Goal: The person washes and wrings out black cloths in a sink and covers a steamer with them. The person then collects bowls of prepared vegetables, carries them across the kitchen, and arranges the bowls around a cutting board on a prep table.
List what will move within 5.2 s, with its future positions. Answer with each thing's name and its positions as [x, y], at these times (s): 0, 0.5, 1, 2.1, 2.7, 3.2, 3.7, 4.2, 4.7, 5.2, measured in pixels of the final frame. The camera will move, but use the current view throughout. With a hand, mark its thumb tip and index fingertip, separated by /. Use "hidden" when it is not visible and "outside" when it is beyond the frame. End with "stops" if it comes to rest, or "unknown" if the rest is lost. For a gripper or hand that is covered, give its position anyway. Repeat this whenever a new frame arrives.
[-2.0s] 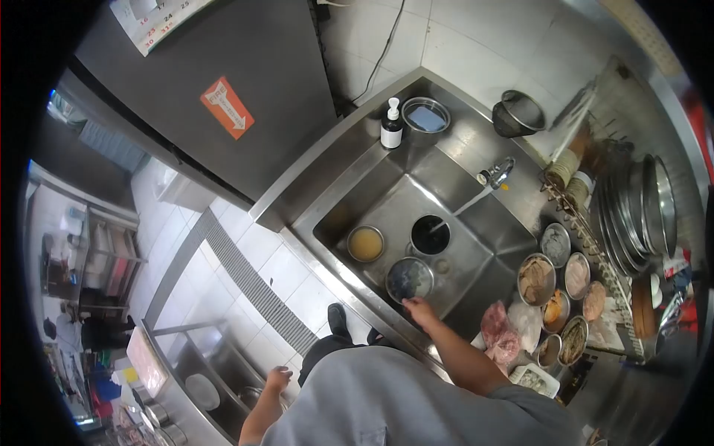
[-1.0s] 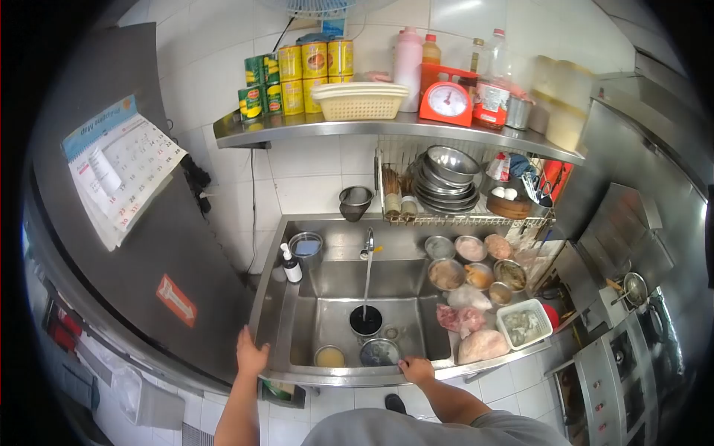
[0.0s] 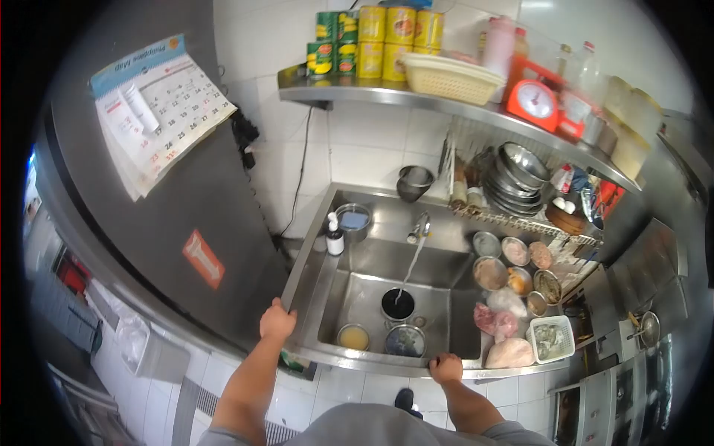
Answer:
right hand: [434, 357]/[438, 358] [434, 357]/[439, 357] [434, 357]/[439, 358] [436, 357]/[439, 358] [434, 357]/[439, 358] [434, 357]/[438, 357] [427, 359]/[434, 361] [364, 345]/[365, 340] [260, 302]/[258, 293] [255, 287]/[260, 282]

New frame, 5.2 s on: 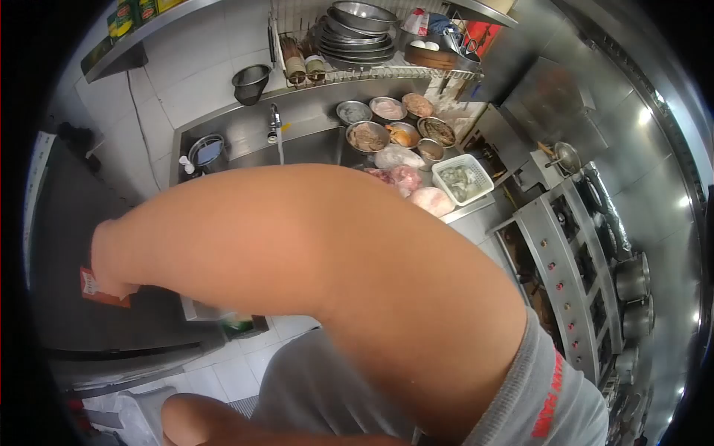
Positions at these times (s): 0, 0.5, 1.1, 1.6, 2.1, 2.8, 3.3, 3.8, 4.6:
right hand: [127, 276]/[131, 268] [180, 271]/[180, 269] [302, 259]/[297, 259] [309, 217]/[301, 201] [293, 226]/[281, 215] [282, 223]/[269, 212] [280, 217]/[277, 209] stops

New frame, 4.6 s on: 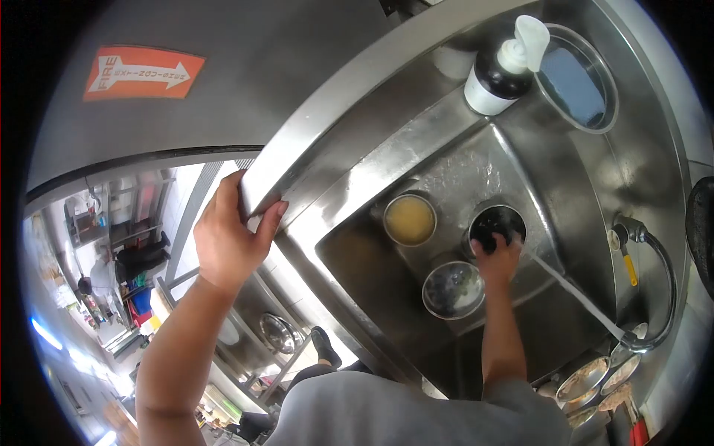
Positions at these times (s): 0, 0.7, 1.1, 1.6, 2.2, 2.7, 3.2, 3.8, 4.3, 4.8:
black cloth: [496, 227] [492, 228] [487, 221] [497, 226] [506, 235] [507, 231] [501, 211] [505, 232] [494, 217] [513, 238]
right hand: [483, 237]/[502, 225] [484, 225]/[496, 214] [478, 220]/[490, 214] [486, 225]/[495, 224] [522, 240]/[528, 248] [516, 239]/[529, 228] [483, 230]/[486, 230] [517, 244]/[532, 227] [486, 227]/[487, 221] [537, 264]/[544, 247]

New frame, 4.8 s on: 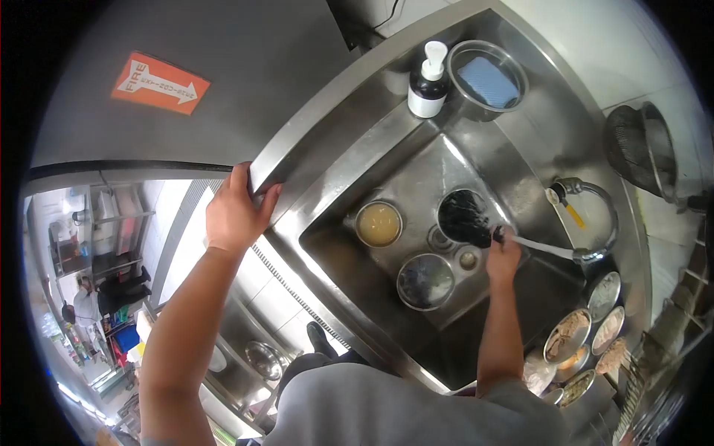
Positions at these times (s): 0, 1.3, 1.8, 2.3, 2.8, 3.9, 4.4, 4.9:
black cloth: [467, 220] [463, 215] [462, 219] [471, 227] [464, 224] [461, 223] [457, 231] [490, 250]
right hand: [493, 237]/[497, 222] [449, 218]/[459, 197] [458, 217]/[468, 210] [458, 225]/[463, 216] [460, 233]/[475, 214] [450, 228]/[460, 206] [460, 215]/[465, 211] [543, 252]/[540, 247]

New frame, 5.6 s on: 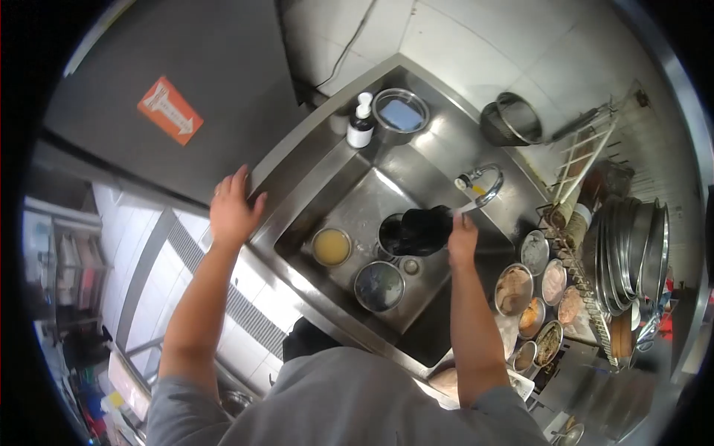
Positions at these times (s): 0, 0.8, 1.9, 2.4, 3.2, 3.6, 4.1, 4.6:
black cloth: [422, 230] [444, 217] [430, 229] [435, 218] [436, 224] [449, 208] stops
left hand: [263, 192]/[246, 166] [445, 216]/[457, 196] [417, 207]/[429, 214] [416, 195]/[438, 207] [424, 202]/[434, 213] [453, 180]/[459, 187] [451, 191]/[447, 189] [452, 198]/[452, 194]
right hand: [458, 209]/[452, 212] [457, 219]/[463, 211] [463, 221]/[454, 215] [452, 208]/[455, 204] [461, 208]/[463, 200] [462, 205]/[465, 200] [451, 210]/[462, 204] [458, 209]/[462, 207]

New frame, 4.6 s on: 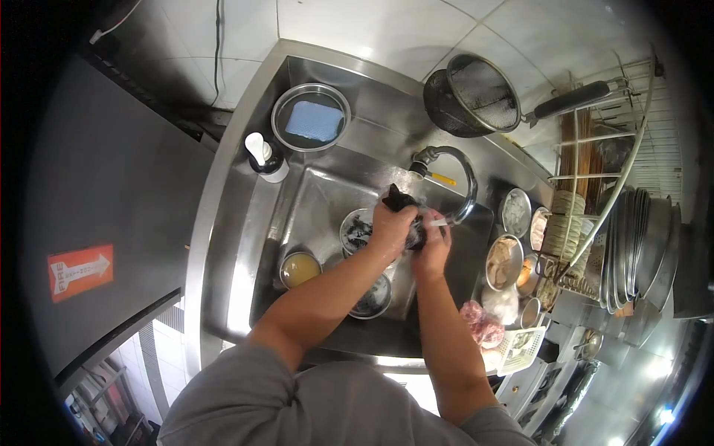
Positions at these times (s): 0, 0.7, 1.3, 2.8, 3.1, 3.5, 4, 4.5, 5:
black cloth: [408, 219] [426, 220] [437, 258] outside outside outside outside outside outside
left hand: [413, 205]/[411, 199] [429, 219]/[431, 203] [435, 263]/[448, 249] outside/[474, 427] outside outside outside outside outside
right hand: [424, 216]/[427, 208] [444, 216]/[429, 205] [440, 233]/[429, 222] outside outside outside outside outside outside

